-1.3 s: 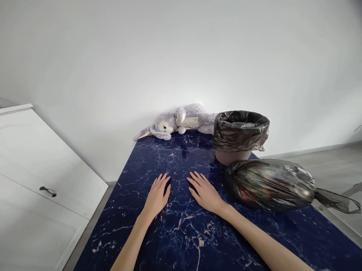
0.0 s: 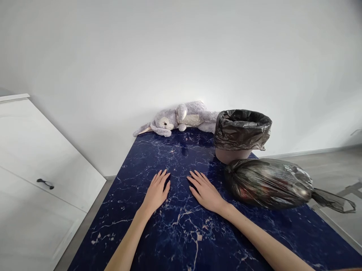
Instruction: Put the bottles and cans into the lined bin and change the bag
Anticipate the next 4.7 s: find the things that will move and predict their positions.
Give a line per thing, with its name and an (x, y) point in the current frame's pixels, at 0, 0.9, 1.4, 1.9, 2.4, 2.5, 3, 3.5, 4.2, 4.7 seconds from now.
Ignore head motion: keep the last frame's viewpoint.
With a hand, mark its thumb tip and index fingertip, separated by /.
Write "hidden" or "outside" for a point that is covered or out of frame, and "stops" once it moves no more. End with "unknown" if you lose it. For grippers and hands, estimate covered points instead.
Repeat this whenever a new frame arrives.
black plastic trash bag: (269, 184) (227, 178) (195, 176) (191, 171) (185, 174) (185, 175) (189, 178) (199, 192) (197, 196) (193, 203)
left hand: (170, 183)/(171, 174) (170, 183)/(171, 175) (180, 193)/(182, 179) (173, 183)/(174, 182) (169, 181)/(165, 173) (171, 185)/(165, 176) (164, 182)/(159, 177) (163, 200)/(166, 194) (150, 200)/(148, 198) (187, 235)/(193, 242)
right hand: (191, 189)/(187, 178) (255, 202)/(246, 192) (202, 203)/(201, 202) (198, 203)/(196, 195) (191, 191)/(191, 192) (192, 190)/(193, 192) (210, 196)/(211, 199) (228, 210)/(229, 202) (229, 220)/(224, 221) outside

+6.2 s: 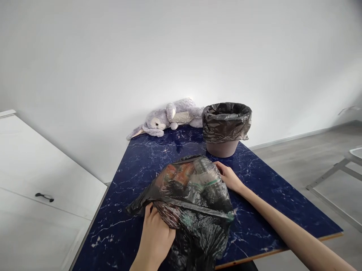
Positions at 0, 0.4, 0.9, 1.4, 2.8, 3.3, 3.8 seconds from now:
black plastic trash bag: (189, 207) (190, 204) (184, 211) (184, 210) (184, 209) (188, 209) (196, 201)
clear bottle with teal cap: hidden hidden (137, 224) hidden (106, 180) stops
left hand: (166, 220)/(174, 215) (188, 219)/(190, 199) (134, 223)/(133, 215) unknown
right hand: (213, 172)/(209, 168) (214, 174)/(209, 170) (213, 173)/(208, 169) (213, 172)/(208, 169) (213, 172)/(208, 170) (208, 174)/(209, 181) (220, 158)/(219, 162)

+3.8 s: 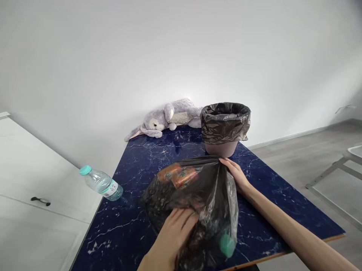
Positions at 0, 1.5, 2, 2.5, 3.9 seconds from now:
black plastic trash bag: (195, 205) (176, 187) (180, 189) (188, 198) (191, 189)
clear bottle with teal cap: (212, 230) hidden (79, 213) stops
orange soda can: (186, 178) hidden hidden hidden (194, 176)
right hand: (220, 160)/(218, 164) (225, 158)/(231, 166) (222, 160)/(226, 164) (220, 161)/(222, 164) (219, 161)/(221, 164)

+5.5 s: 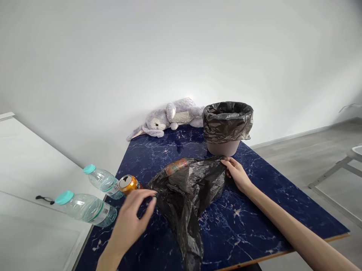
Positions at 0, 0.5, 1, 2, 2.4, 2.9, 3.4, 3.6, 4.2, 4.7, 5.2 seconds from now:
black plastic trash bag: (187, 194) (188, 192) (184, 185) (191, 190) (192, 191) (191, 190) (207, 207) (218, 218) (210, 216) (214, 219) (214, 225)
orange soda can: (176, 166) hidden hidden (126, 206) (127, 211) (124, 206) stops
right hand: (221, 160)/(223, 163) (221, 160)/(223, 163) (221, 159)/(224, 162) (232, 155)/(234, 159) (230, 155)/(232, 161) (218, 196)/(211, 186) (239, 219)/(233, 225) (258, 265)/(243, 261) (224, 208)/(218, 187) (253, 236)/(237, 202) (271, 237)/(255, 229)

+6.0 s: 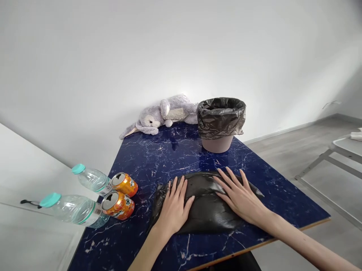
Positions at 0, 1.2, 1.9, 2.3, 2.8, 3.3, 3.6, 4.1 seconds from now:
black plastic trash bag: (206, 202) (198, 220) (228, 213) (225, 210) (229, 209) (231, 205) (235, 197) (220, 184)
left hand: (192, 199)/(189, 179) (145, 236)/(150, 216) (202, 208)/(190, 177) (220, 214)/(226, 192) (214, 208)/(219, 188) (223, 235)/(221, 204) (208, 191)/(204, 176) (189, 180)/(185, 170)
right hand: (218, 195)/(212, 178) (170, 270)/outside (250, 203)/(257, 192) (217, 219)/(224, 192) (224, 237)/(221, 204) (251, 214)/(241, 204) (227, 225)/(221, 197) (216, 200)/(209, 183)

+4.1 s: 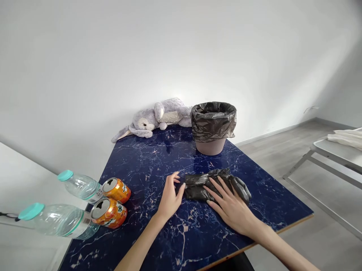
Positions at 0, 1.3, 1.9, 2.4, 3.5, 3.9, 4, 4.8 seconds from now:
black plastic trash bag: (214, 187) (235, 170) stops
right hand: (210, 203)/(204, 186) (168, 193)/(159, 179) stops

